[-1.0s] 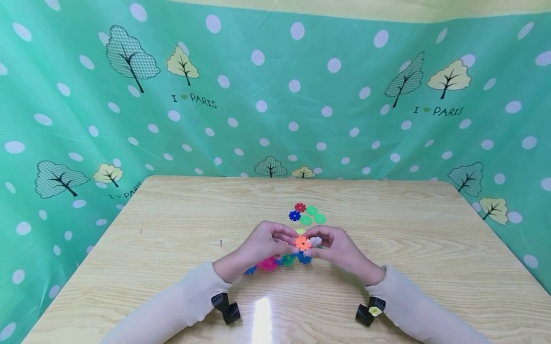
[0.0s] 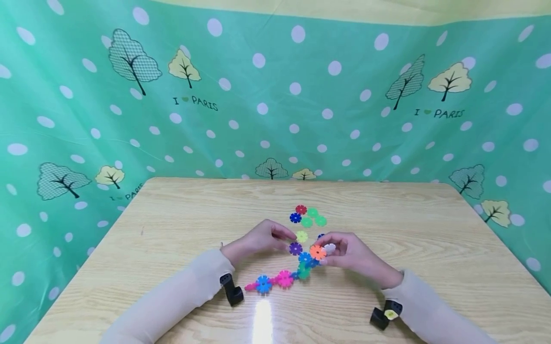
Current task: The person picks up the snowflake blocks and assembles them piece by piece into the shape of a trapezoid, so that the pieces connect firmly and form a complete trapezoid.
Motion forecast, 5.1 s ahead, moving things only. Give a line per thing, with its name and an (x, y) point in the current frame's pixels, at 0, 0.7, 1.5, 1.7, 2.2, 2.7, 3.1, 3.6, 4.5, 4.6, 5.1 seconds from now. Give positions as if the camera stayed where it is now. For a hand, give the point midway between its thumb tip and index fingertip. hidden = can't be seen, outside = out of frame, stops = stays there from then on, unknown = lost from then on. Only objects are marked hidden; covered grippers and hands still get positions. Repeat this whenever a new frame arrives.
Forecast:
purple snowflake block: (295, 248) (295, 250) (292, 248) (291, 247) (288, 240) (290, 237) (300, 251) (303, 250) stops
left hand: (288, 247) (290, 250) (289, 251) (287, 250) (280, 245) (281, 241) (290, 255) (296, 254) (300, 260) (300, 261) (299, 257)

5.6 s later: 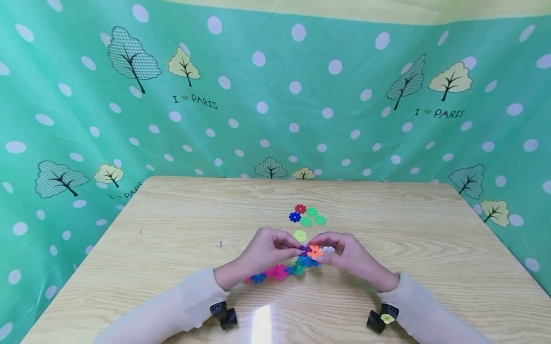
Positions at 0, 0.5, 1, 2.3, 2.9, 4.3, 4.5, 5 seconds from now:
multicolored snowflake block assembly: (299, 269) (300, 271) (308, 274) (310, 273) (311, 273) (307, 271) stops
pale yellow snowflake block: (300, 235) (300, 235) (300, 235) (299, 237) (295, 241) (290, 243) (292, 247) (296, 254)
left hand: (297, 254) (299, 255) (288, 241) (295, 238) (292, 244) (284, 246) (286, 249) (292, 256)

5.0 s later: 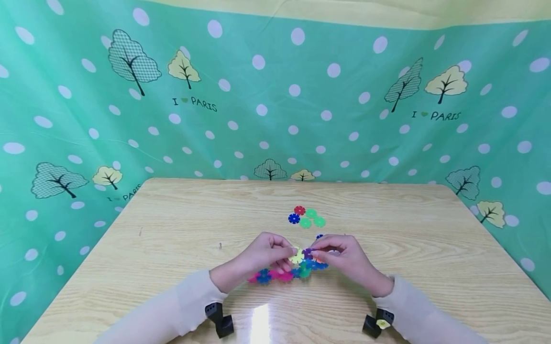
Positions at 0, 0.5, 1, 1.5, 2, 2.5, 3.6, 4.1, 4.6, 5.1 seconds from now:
multicolored snowflake block assembly: (304, 271) (302, 272) (302, 273) (303, 273) (303, 270) (306, 271) (322, 277) stops
purple snowflake block: (308, 253) (308, 256) (311, 259) (311, 257) (312, 254) (316, 257) (332, 260) stops
pale yellow snowflake block: (296, 255) (296, 259) (299, 263) (299, 261) (300, 258) (304, 259) (320, 263) stops
left hand: (291, 257) (291, 259) (295, 262) (297, 261) (291, 258) (296, 261) (297, 260) (300, 262) (301, 264) (296, 264)
right hand: (307, 254) (306, 259) (306, 263) (308, 264) (305, 259) (302, 262) (319, 265) stops

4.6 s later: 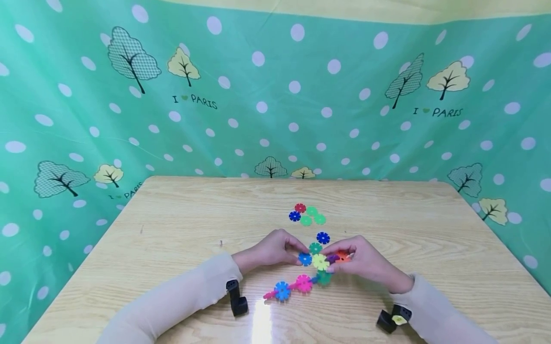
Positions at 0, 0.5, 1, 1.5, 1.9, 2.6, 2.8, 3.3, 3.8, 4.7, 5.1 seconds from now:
multicolored snowflake block assembly: (323, 277) (323, 274) (318, 272) (316, 268) (314, 268) (314, 267) (314, 267) (316, 269) stops
purple snowflake block: (332, 258) (330, 255) (326, 252) (324, 248) (322, 248) (323, 247) (323, 247) (323, 249) (326, 251) stops
pale yellow snowflake block: (320, 262) (319, 258) (313, 254) (312, 249) (310, 249) (311, 249) (311, 249) (311, 250) (313, 253) stops
light blue snowflake block: (305, 258) (297, 257) (286, 253) (285, 245) (292, 245) (297, 244) (298, 245) (300, 247) (301, 250) (306, 252) (308, 250)
left hand: (302, 262) (296, 261) (283, 257) (280, 247) (286, 247) (291, 247) (292, 247) (294, 250) (295, 253) (299, 257) (300, 252)
right hand: (319, 263) (318, 260) (313, 258) (311, 252) (310, 252) (310, 251) (310, 252) (311, 253) (310, 258) stops

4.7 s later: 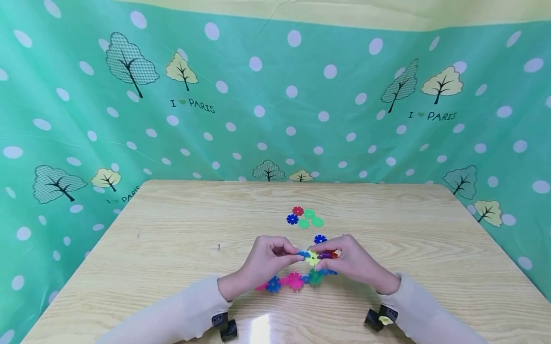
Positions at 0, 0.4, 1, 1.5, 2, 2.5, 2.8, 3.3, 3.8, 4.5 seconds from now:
multicolored snowflake block assembly: (315, 277) (316, 274) (319, 274) (325, 277) stops
pale yellow snowflake block: (313, 258) (314, 255) (321, 258) (328, 258) stops
light blue snowflake block: (304, 254) (306, 252) (309, 253) (316, 252) stops
dark green snowflake block: (310, 250) (310, 250) (310, 250) (310, 250) (310, 250) (310, 250) (310, 251) (305, 251) (292, 246) (293, 240)
left hand: (297, 260) (298, 255) (303, 254) (297, 247) (304, 249) (310, 254) (309, 254) (303, 256) (291, 249) (291, 241)
right hand: (307, 261) (309, 260) (309, 254) (316, 253) stops

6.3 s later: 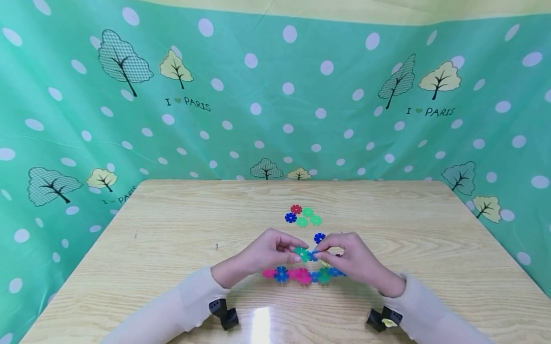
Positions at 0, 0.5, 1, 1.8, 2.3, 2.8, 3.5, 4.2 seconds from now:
light blue snowflake block: (314, 255) (315, 255) (316, 253) (322, 250) stops
dark green snowflake block: (302, 254) (305, 255) (306, 253) (309, 250) (313, 250) stops
dark blue snowflake block: (290, 217) (290, 217) (290, 217) (290, 217) (290, 217) (290, 217) (290, 220) (289, 231)
left hand: (300, 257) (303, 256) (304, 255) (303, 252) (284, 225) (283, 218) (285, 220) (282, 232)

